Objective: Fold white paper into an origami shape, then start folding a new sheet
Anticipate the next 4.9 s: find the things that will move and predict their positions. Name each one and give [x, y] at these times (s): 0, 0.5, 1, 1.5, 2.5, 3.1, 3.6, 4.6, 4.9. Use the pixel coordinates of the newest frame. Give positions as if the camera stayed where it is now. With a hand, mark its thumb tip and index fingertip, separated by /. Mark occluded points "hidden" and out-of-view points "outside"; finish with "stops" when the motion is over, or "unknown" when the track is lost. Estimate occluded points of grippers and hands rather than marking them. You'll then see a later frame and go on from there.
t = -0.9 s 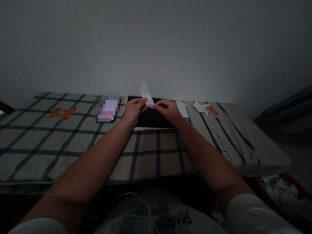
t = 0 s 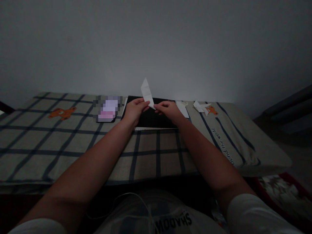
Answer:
white origami pinwheel: [148, 94] [154, 95] [155, 95] [154, 95] [154, 102] [153, 107] [152, 111] [152, 118] [154, 119]
left hand: [150, 102]/[148, 100] [154, 104]/[153, 104] [157, 108]/[153, 109] [159, 113]/[156, 111] [154, 104]/[151, 106] [154, 104]/[149, 106] [151, 104]/[149, 105] [154, 107]/[152, 108] [154, 106]/[153, 107]

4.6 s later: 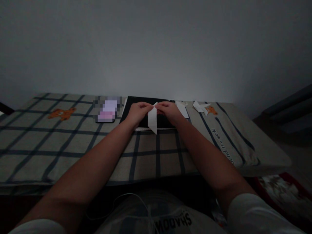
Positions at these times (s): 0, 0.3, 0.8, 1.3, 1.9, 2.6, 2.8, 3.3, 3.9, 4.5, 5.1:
white origami pinwheel: [153, 118] [154, 119] [151, 122] [155, 113] [154, 107] [154, 109] [154, 109] [153, 107] [152, 108] [152, 107] [151, 105]
left hand: [154, 107]/[153, 108] [155, 106]/[153, 108] [154, 107]/[154, 108] [156, 108]/[153, 108] [154, 104]/[152, 104] [155, 105]/[155, 100] [155, 105]/[155, 101] [154, 107]/[150, 98] [154, 107]/[150, 101] [154, 108]/[150, 100] [151, 108]/[147, 97]
right hand: [154, 106]/[155, 106] [153, 106]/[155, 106] [154, 107]/[154, 107] [160, 98]/[161, 101] [154, 104]/[155, 104] [154, 105]/[154, 101] [155, 105]/[153, 102] [156, 105]/[156, 106] [155, 105]/[158, 107] [159, 105]/[158, 101] [159, 102]/[158, 105]

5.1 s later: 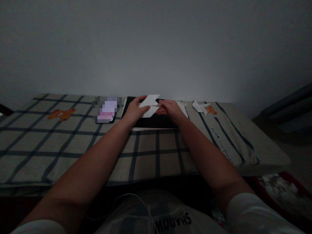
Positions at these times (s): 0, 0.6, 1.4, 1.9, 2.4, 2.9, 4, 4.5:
white origami pinwheel: [150, 105] [152, 98] [148, 96] [147, 96] [146, 95] [150, 98] [155, 101] [157, 100]
left hand: [150, 108]/[147, 97] [147, 98]/[144, 98] [152, 102]/[149, 106] [150, 103]/[147, 107] [149, 104]/[147, 103] [154, 106]/[153, 108] [156, 109]/[154, 105] [151, 101]/[152, 104]
right hand: [158, 102]/[158, 105] [156, 104]/[156, 102] [152, 104]/[153, 107] [151, 106]/[152, 108] [156, 105]/[156, 105] [154, 106]/[154, 104] [156, 103]/[157, 105] [158, 101]/[159, 104]

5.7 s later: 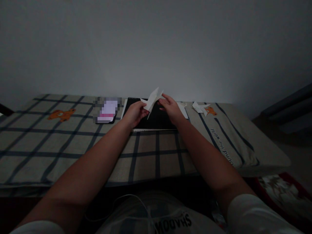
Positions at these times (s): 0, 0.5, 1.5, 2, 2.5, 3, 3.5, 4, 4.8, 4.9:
white origami pinwheel: [153, 101] [154, 103] [150, 102] [151, 96] [152, 96] [149, 100] [145, 102] [149, 102] [158, 104] [159, 103]
left hand: [147, 105]/[146, 104] [147, 106]/[146, 106] [148, 103]/[138, 93] [155, 102]/[153, 106] [151, 103]/[149, 107] [151, 103]/[149, 106] [149, 103]/[147, 102] [151, 104]/[150, 102] [155, 109]/[152, 109] [155, 110]/[153, 108]
right hand: [159, 99]/[160, 95] [161, 101]/[163, 99] [157, 103]/[158, 104] [157, 102]/[162, 98] [152, 106]/[154, 104] [152, 104]/[153, 106] [149, 111]/[149, 107] [161, 101]/[158, 101] [158, 102]/[161, 105] [159, 102]/[162, 105]

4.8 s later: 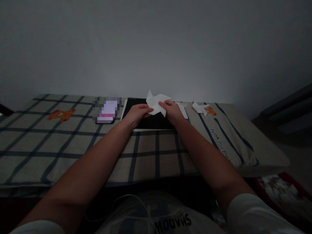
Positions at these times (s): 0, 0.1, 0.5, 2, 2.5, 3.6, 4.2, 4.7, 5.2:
white origami pinwheel: [158, 104] [159, 103] [156, 101] [157, 99] [156, 99] [150, 101] [164, 95] [202, 99] [201, 106]
left hand: [155, 110]/[152, 109] [155, 110]/[153, 108] [152, 107]/[151, 107] [146, 100]/[145, 101] [153, 104]/[151, 107] [146, 101]/[145, 104] [160, 103]/[160, 100] [199, 102]/[199, 99] [200, 108]/[197, 104]
right hand: [158, 102]/[160, 105] [159, 102]/[161, 105] [157, 101]/[158, 103] [156, 103]/[156, 103] [156, 103]/[155, 104] [158, 103]/[158, 104] [173, 101]/[173, 102] [213, 105]/[212, 104] [213, 108]/[209, 108]

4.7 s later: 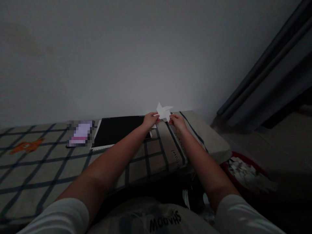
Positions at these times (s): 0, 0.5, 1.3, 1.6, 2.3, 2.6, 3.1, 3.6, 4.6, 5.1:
large white paper sheet: hidden hidden hidden hidden hidden hidden [122, 144] [122, 144] [114, 140] [110, 110]
black sketchbook cover: [121, 131] [121, 131] [121, 131] [121, 131] [121, 131] [121, 133] [119, 130] [118, 131] [107, 147] [107, 147]
left hand: [159, 116]/[160, 113] [165, 119]/[163, 116] [152, 120]/[152, 119] [136, 128]/[138, 127] [113, 150]/[115, 144] [112, 149]/[113, 144] [114, 151]/[120, 146] [113, 152]/[119, 148] [118, 161]/[123, 159] [117, 152]/[124, 146]
right hand: [169, 116]/[169, 116] [174, 118]/[172, 118] [172, 116]/[170, 116] [147, 126]/[145, 127] [129, 146]/[128, 140] [130, 145]/[128, 141] [129, 139]/[128, 137] [129, 140]/[127, 137] [125, 138]/[126, 137] [134, 102]/[139, 104]

